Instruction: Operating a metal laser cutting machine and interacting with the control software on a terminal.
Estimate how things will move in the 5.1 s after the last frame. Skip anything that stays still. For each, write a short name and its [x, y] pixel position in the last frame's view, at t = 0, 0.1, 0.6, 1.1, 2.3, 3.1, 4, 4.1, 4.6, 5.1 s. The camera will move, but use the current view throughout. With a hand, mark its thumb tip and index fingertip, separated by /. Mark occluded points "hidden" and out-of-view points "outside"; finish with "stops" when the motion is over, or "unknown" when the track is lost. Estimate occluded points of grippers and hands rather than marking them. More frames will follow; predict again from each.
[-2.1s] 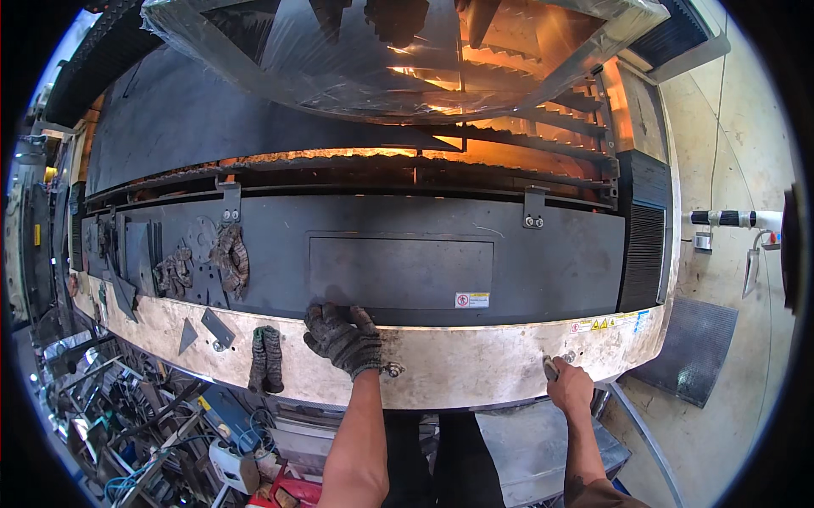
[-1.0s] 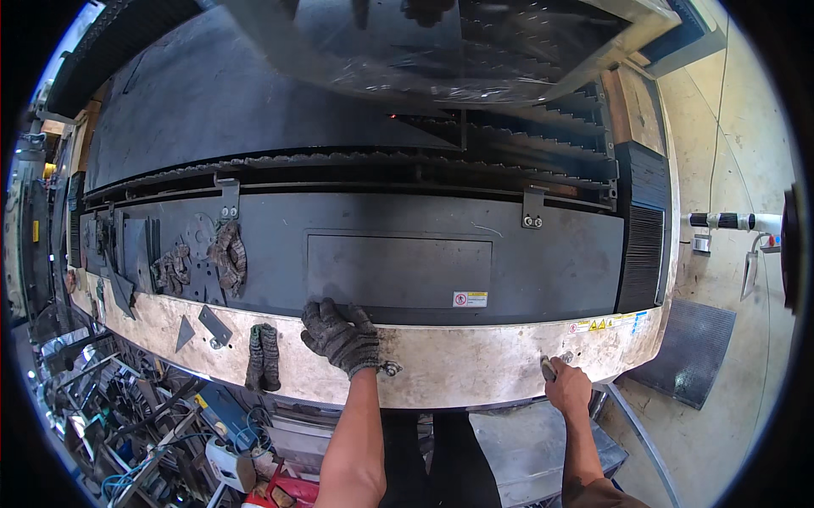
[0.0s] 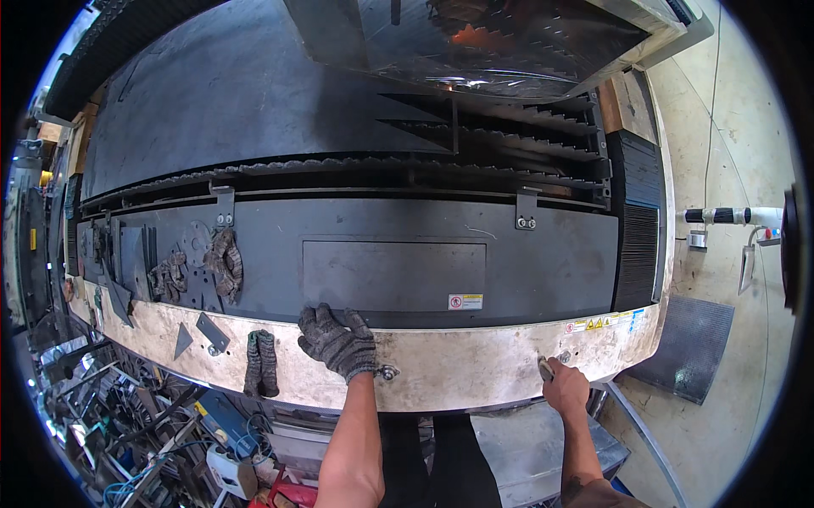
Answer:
black and cream handheld remote controller: [546, 370] [545, 370] [545, 369] [546, 368] [544, 376] [462, 424] [421, 450] [419, 451] [411, 450] [412, 444]
left hand: [349, 313]/[323, 307] [350, 313]/[323, 307] [347, 313]/[323, 307] [349, 312]/[324, 308] [344, 312]/[320, 308] [318, 304]/[292, 299] [324, 312]/[299, 303] stops
right hand: [551, 382]/[552, 365] [550, 382]/[553, 365] [553, 381]/[553, 368] [552, 382]/[552, 365] [546, 394]/[551, 369] [461, 436]/[469, 415] [420, 446]/[417, 439] [419, 447]/[416, 438] [412, 449]/[410, 438] [418, 446]/[415, 432]

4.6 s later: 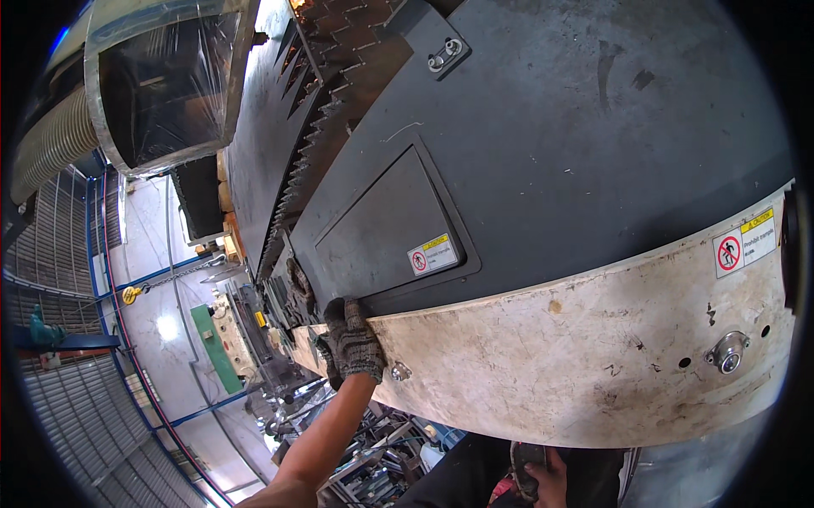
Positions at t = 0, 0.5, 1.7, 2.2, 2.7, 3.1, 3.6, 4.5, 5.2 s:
black and cream handheld remote controller: [527, 466] [521, 461] [733, 330] [739, 320] [730, 344] [736, 342] [732, 344] [733, 349] [734, 341]
left hand: [354, 305]/[342, 299] [363, 305]/[347, 300] [353, 223]/[333, 238] [354, 251]/[336, 250] [318, 237]/[315, 254] [314, 232]/[311, 254] [317, 234]/[312, 256] stops
right hand: [527, 465]/[534, 449] [525, 465]/[533, 445] [714, 345]/[757, 311] [719, 342]/[760, 304] [715, 353]/[744, 324] [719, 354]/[745, 327] [716, 355]/[739, 332] [716, 360]/[741, 340] [715, 351]/[739, 329]

